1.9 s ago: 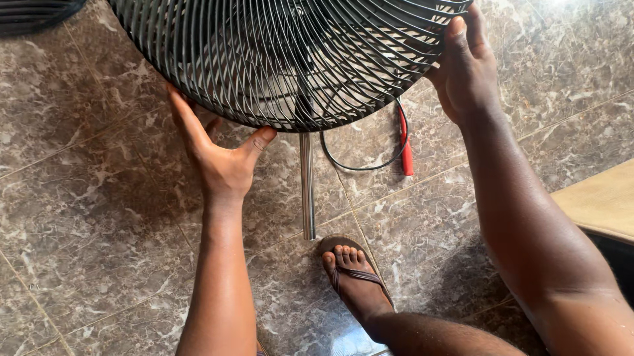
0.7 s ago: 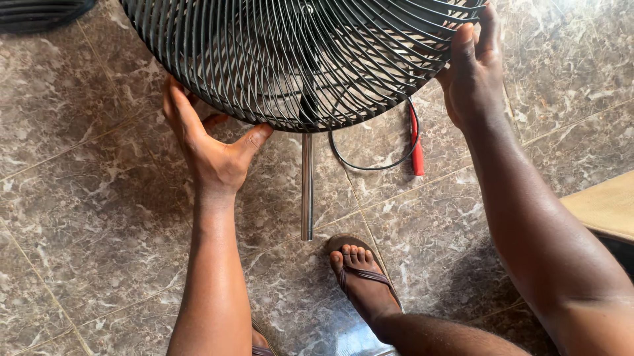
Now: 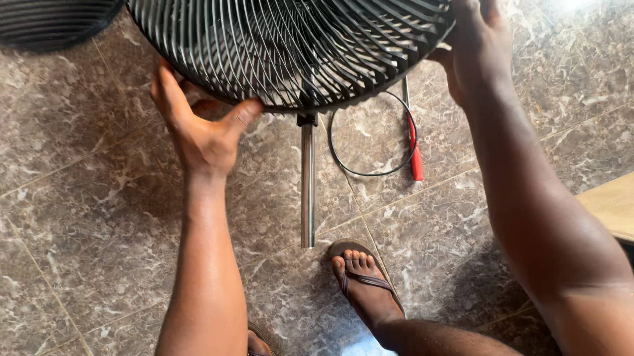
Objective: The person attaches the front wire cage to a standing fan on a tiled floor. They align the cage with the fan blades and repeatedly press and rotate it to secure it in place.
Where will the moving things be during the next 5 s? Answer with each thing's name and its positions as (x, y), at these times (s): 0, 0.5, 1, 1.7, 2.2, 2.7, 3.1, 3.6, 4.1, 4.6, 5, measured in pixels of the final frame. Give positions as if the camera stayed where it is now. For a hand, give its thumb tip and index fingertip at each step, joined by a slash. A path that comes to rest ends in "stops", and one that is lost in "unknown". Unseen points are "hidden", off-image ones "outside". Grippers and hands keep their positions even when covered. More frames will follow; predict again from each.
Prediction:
black front wire cage with orange badge: (292, 35) outside outside (327, 10) (319, 5) (333, 9) (336, 10) (325, 13) (325, 17) (318, 18) (315, 18)
fan head with rear cage, blades and metal pole: (302, 54) (316, 0) (313, 3) (330, 51) (325, 49) (334, 50) (337, 47) (331, 49) (327, 49) (323, 49) (319, 48)
left hand: (251, 106)/(162, 59) (256, 56)/(161, 1) (276, 133)/(171, 75) (174, 72)/(164, 70) (195, 86)/(180, 82) (180, 94)/(178, 110) (184, 69)/(188, 109) (206, 100)/(207, 154) (201, 103)/(207, 143) (202, 113)/(218, 149) (204, 134)/(222, 156)
right hand: outside outside (458, 29)/(471, 7) (502, 11)/outside (482, 8)/outside outside outside outside outside outside outside

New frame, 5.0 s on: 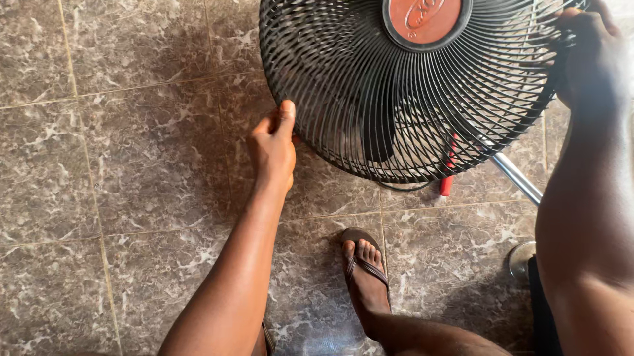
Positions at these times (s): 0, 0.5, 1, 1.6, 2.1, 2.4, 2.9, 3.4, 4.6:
black front wire cage with orange badge: (420, 42) (413, 42) (421, 46) (420, 42) (418, 41) (416, 43) (435, 28) (446, 37) (447, 41)
fan head with rear cage, blades and metal pole: (412, 67) (405, 64) (412, 68) (409, 68) (408, 67) (409, 65) (424, 55) (432, 66) (434, 66)
left hand: (287, 106)/(291, 131) (295, 109)/(276, 94) (322, 136)/(314, 140) (337, 146)/(344, 162) (313, 123)/(303, 113) (295, 90)/(276, 82) (320, 131)/(300, 134) (322, 119)/(292, 121) (321, 57)/(282, 77)
right hand: (575, 25)/(563, 14) (577, 24)/(564, 14) (562, 56)/(576, 33) (559, 53)/(574, 30) (560, 50)/(571, 27) (566, 39)/(568, 19) (538, 88)/(586, 84) (553, 92)/(582, 88) (545, 91)/(580, 79)

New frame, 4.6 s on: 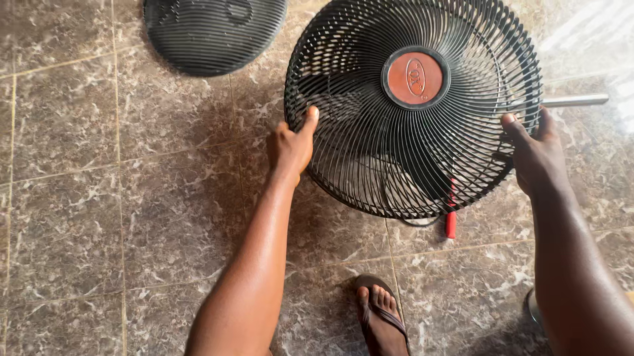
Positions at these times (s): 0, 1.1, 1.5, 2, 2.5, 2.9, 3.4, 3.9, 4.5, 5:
black front wire cage with orange badge: (415, 87) (411, 87) (411, 86) (409, 87) (406, 82) (405, 80) (405, 82) (406, 83) (416, 80) (418, 78)
left hand: (312, 107)/(281, 125) (297, 115)/(295, 136) (294, 122)/(292, 135) (290, 130)/(293, 137) (304, 142)/(288, 148) (309, 163)/(309, 163) (329, 171)/(323, 164) (331, 173)/(325, 163) (319, 143)/(313, 137) (307, 144)/(306, 146)
right hand: (505, 120)/(535, 108) (504, 114)/(532, 99) (504, 111)/(525, 94) (505, 108)/(522, 89) (503, 104)/(521, 82) (502, 100)/(526, 81) (508, 82)/(529, 68) (504, 128)/(510, 134) (519, 129)/(503, 126) (521, 134)/(533, 126)

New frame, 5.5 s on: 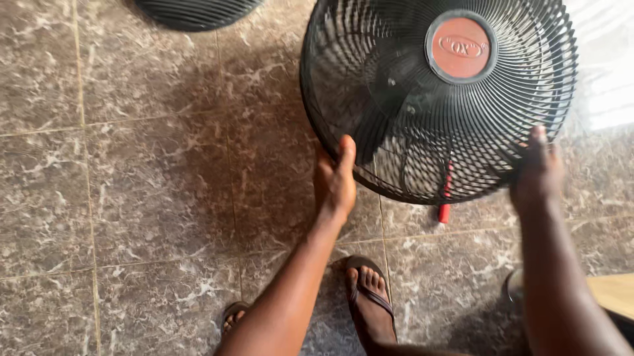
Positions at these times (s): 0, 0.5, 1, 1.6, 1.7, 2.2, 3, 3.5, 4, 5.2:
black front wire cage with orange badge: (451, 61) (443, 58) (447, 61) (443, 62) (441, 64) (428, 69) (413, 82) (420, 72) (427, 63) (424, 56)
fan head with rear cage, blades and metal pole: (428, 84) (420, 77) (424, 80) (422, 79) (421, 79) (409, 82) (395, 93) (405, 83) (406, 78) (398, 78)
left hand: (347, 138)/(337, 134) (325, 94)/(293, 101) (325, 84)/(307, 104) (341, 116)/(308, 140) (344, 119)/(312, 140) (359, 144)/(338, 161) (353, 149)/(331, 174) (354, 151)/(336, 155) (356, 150)/(339, 155) (339, 83)/(309, 101)
right hand: (542, 133)/(532, 132) (531, 124)/(523, 121) (532, 129)/(524, 128) (523, 131)/(520, 137) (523, 131)/(515, 139) (473, 150)/(463, 164) (465, 162)/(466, 169) (476, 149)/(476, 163) (460, 147)/(465, 150) (456, 148)/(459, 161)

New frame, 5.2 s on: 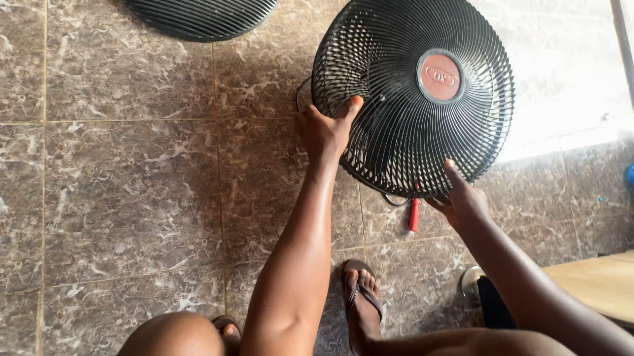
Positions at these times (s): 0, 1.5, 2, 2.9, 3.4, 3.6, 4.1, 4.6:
black front wire cage with orange badge: (428, 85) (429, 78) (428, 79) (438, 72) (432, 80) (431, 79) (428, 64) (420, 65)
fan head with rear cage, blades and metal pole: (404, 101) (406, 94) (407, 95) (414, 93) (413, 97) (412, 96) (414, 85) (411, 87)
left hand: (355, 100)/(318, 113) (345, 99)/(310, 98) (351, 85)/(317, 81) (338, 81)/(313, 81) (333, 85)/(308, 81) (344, 80)/(304, 83) (339, 69)/(298, 81) (342, 89)/(293, 94)
right hand: (449, 163)/(446, 174) (467, 165)/(452, 170) (463, 165)/(465, 161) (470, 165)/(482, 160) (457, 171)/(483, 171) (454, 171)/(471, 171) (461, 153)/(487, 153) (459, 148)/(491, 144)

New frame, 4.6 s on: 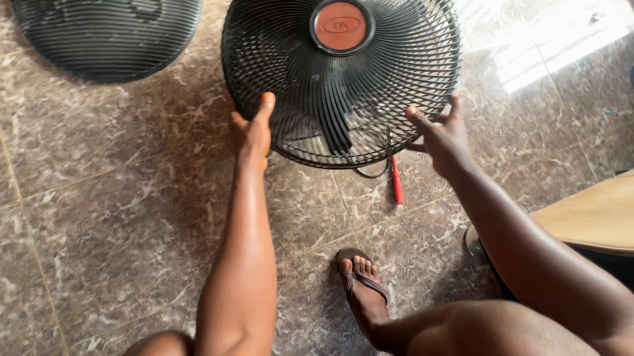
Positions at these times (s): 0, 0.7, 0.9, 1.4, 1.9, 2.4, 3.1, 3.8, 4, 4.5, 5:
black front wire cage with orange badge: (342, 42) (337, 54) (330, 55) (325, 65) (324, 57) (317, 58) (269, 57) (254, 59) (257, 64) (262, 65) (259, 81)
fan head with rear cage, blades and metal pole: (341, 67) (337, 73) (334, 73) (330, 83) (331, 73) (343, 69) (343, 69) (344, 73) (340, 77) (336, 77) (336, 88)
left hand: (272, 94)/(234, 112) (267, 123)/(239, 122) (276, 149)/(253, 146) (221, 125)/(218, 138) (244, 102)/(203, 101) (234, 58)/(180, 38) (162, 43)/(174, 33) (141, 74)/(160, 59) (143, 73)/(162, 56) (141, 78)/(162, 60) (146, 110)/(146, 103)
right hand: (412, 112)/(449, 95) (422, 133)/(442, 122) (434, 136)/(429, 130) (400, 179)/(393, 180) (438, 100)/(455, 83) (458, 73)/(462, 56) (481, 77)/(472, 69) (403, 170)/(392, 167) (395, 173)/(382, 175) (419, 147)/(413, 143) (386, 177)/(389, 171)

